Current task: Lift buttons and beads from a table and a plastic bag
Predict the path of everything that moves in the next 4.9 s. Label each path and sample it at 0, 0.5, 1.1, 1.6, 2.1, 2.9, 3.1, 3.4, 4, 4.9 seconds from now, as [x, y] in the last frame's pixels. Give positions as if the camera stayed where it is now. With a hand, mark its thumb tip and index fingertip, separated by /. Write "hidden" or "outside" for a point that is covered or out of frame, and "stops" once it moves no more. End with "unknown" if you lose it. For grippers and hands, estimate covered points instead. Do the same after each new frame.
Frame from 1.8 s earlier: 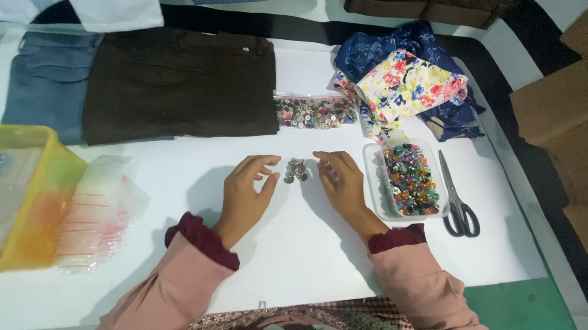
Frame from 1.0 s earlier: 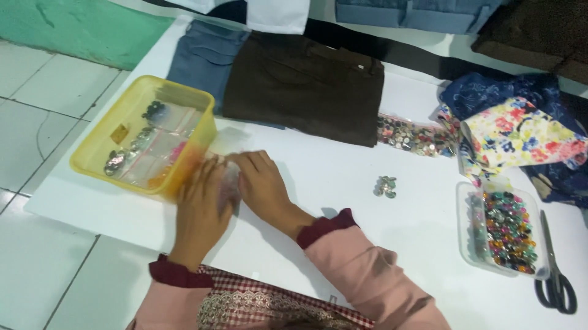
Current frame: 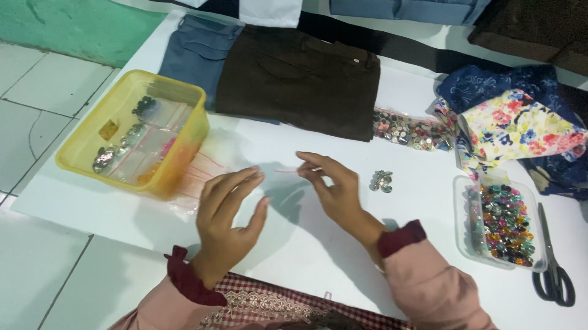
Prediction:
small clear zip bag: [287, 176] [365, 146] [362, 166] [363, 164] [361, 162] stops
left hand: [266, 194]/[264, 176] [359, 147]/[358, 146] [358, 167]/[364, 159] [367, 172]/[373, 146] [372, 171]/[369, 146] [374, 173]/[366, 142] stops
right hand: [301, 171]/[298, 153] [380, 143]/[381, 131] [371, 163]/[367, 155] [372, 158]/[371, 153] [386, 174]/[379, 167] [386, 152]/[387, 145] [376, 155]/[378, 146] [374, 154]/[374, 146] [386, 171]/[378, 166] [376, 161]/[375, 153]

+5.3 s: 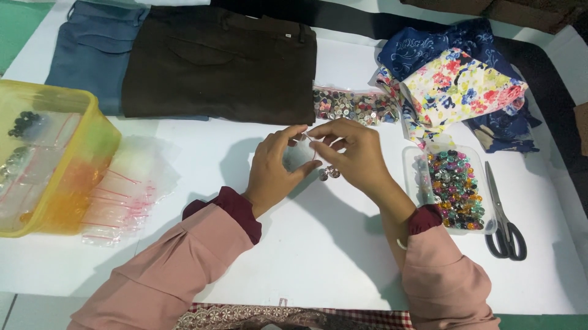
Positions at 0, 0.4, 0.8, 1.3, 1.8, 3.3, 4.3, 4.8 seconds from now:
small clear zip bag: [299, 153] [299, 153] [298, 152] [299, 154] [300, 153] [299, 156] [257, 160] [46, 209]
bunch of silver buttons: [329, 172] [329, 172] [329, 172] [329, 172] [329, 172] [305, 143] [232, 170] outside
left hand: [319, 163]/[305, 128] [319, 162]/[305, 129] [319, 162]/[305, 129] [319, 164]/[305, 130] [318, 163]/[305, 129] [320, 165]/[306, 129] [276, 167]/[261, 141] [53, 213]/[49, 197]
right hand: [314, 145]/[311, 132] [333, 173]/[327, 162] [342, 166]/[337, 162] [313, 141]/[315, 134] [329, 139]/[329, 129] [314, 145]/[311, 136] [258, 148]/[259, 142] [73, 201]/[31, 189]

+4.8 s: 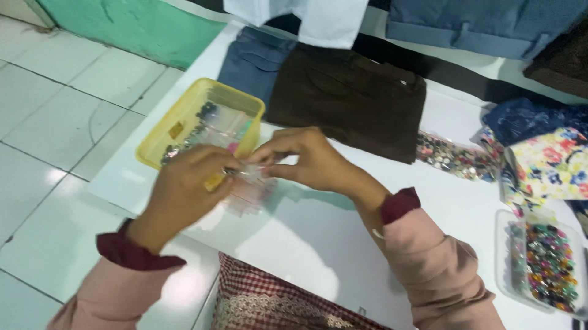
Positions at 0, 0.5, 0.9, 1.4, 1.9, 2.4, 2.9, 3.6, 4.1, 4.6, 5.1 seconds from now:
small clear zip bag: [244, 174] [197, 140] [218, 132] [218, 132] hidden hidden hidden hidden hidden hidden hidden
bunch of silver buttons: [233, 171] [193, 132] [205, 134] [225, 136] hidden hidden hidden hidden hidden hidden hidden
teal button: hidden hidden hidden hidden hidden hidden hidden [516, 221] [559, 251] [448, 196] [408, 185]
teal button: hidden hidden hidden hidden hidden hidden hidden [545, 208] [581, 228] [456, 202] [416, 187]
left hand: [234, 178]/[241, 166] [179, 142]/[181, 138] [207, 123]/[213, 124] [420, 175]/[424, 176] [518, 246]/[522, 246] [548, 233]/[551, 231] [543, 235]/[535, 234] [509, 222]/[513, 219] [553, 250]/[557, 249] [443, 198]/[450, 194] [403, 188]/[408, 183]
right hand: [261, 174]/[249, 159] [213, 143]/[209, 140] [245, 135]/[225, 133] [441, 192]/[426, 184] outside/[579, 246] [558, 248]/[557, 234] [552, 249]/[550, 239] [536, 216]/[542, 207] [575, 233]/[585, 226] [450, 206]/[455, 200] [416, 190]/[416, 184]

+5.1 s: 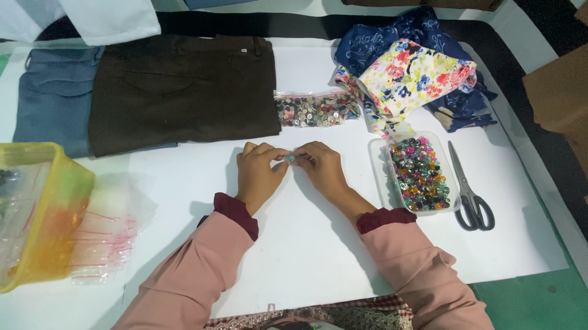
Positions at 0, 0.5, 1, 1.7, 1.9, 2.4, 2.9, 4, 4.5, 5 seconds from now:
teal button: hidden hidden hidden hidden hidden hidden hidden [426, 148] [314, 159] [292, 166]
teal button: hidden hidden hidden hidden hidden hidden hidden [430, 145] [364, 155] [302, 164]
left hand: [285, 163]/[287, 156] [302, 163]/[308, 145] [392, 165]/[400, 157] [412, 151]/[414, 151] [416, 151]/[417, 149] [418, 151]/[416, 150] [414, 153]/[415, 150] [430, 150]/[424, 144] [311, 163]/[309, 157] [287, 167]/[284, 164]
right hand: [297, 159]/[294, 153] [335, 147]/[331, 133] [437, 159]/[432, 148] [431, 160]/[428, 151] [433, 160]/[429, 152] [434, 160]/[430, 152] [434, 159]/[431, 152] [432, 151]/[432, 143] [374, 155]/[375, 145] [307, 167]/[308, 160]

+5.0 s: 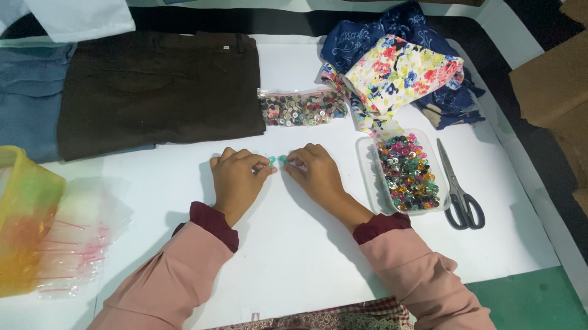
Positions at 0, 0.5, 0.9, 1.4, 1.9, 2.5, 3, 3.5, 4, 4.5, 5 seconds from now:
teal button: hidden hidden hidden hidden hidden hidden [394, 160] [272, 165] [267, 167] stops
teal button: hidden hidden hidden hidden hidden hidden [413, 146] [303, 177] [284, 167] stops
left hand: [268, 168]/[265, 165] [268, 165]/[267, 161] [268, 158]/[268, 154] [361, 170]/[363, 165] [400, 160]/[402, 160] [405, 160]/[405, 156] [396, 160]/[394, 157] [277, 167]/[275, 160] [268, 173]/[266, 160] [267, 174]/[267, 159] [313, 165]/[316, 156]
right hand: [290, 167]/[291, 160] [290, 166]/[284, 159] [306, 159]/[299, 153] [426, 162]/[424, 155] [416, 164]/[413, 156] [413, 161]/[413, 156] [413, 149]/[414, 145] [310, 180]/[305, 176] [291, 171]/[290, 170] [292, 172]/[292, 171] [405, 142]/[402, 137]

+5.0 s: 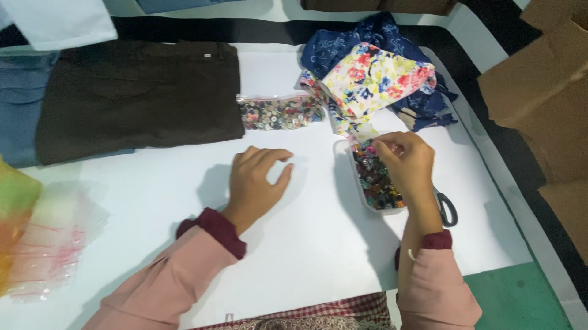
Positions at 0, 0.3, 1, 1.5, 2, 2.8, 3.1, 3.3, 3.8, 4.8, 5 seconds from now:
teal button: hidden hidden hidden hidden [387, 169] [253, 180] [249, 181] [248, 181] [244, 183] [236, 187] [236, 187]
teal button: hidden hidden hidden hidden [398, 159] [273, 172] [258, 180] [257, 180] [254, 182] [248, 185] [248, 185]
small clear zip bag: hidden hidden hidden hidden hidden hidden hidden hidden hidden [58, 237] [83, 227]
left hand: [289, 166]/[291, 157] [367, 174]/[374, 168] [379, 171]/[382, 167] [378, 172]/[381, 167] [381, 170]/[383, 168] [253, 182]/[251, 180] [246, 184]/[245, 182] [248, 187]/[244, 181] [196, 203]/[196, 191] [52, 252]/[20, 231] [50, 251]/[18, 234]
right hand: [379, 144]/[376, 139] [409, 162]/[410, 153] [392, 179]/[391, 173] [393, 169]/[395, 165] [399, 163]/[400, 159] [279, 180]/[276, 169] [267, 182]/[266, 177] [265, 183]/[266, 176] [207, 199]/[204, 200] [78, 226]/[57, 219] [97, 219]/[76, 207]

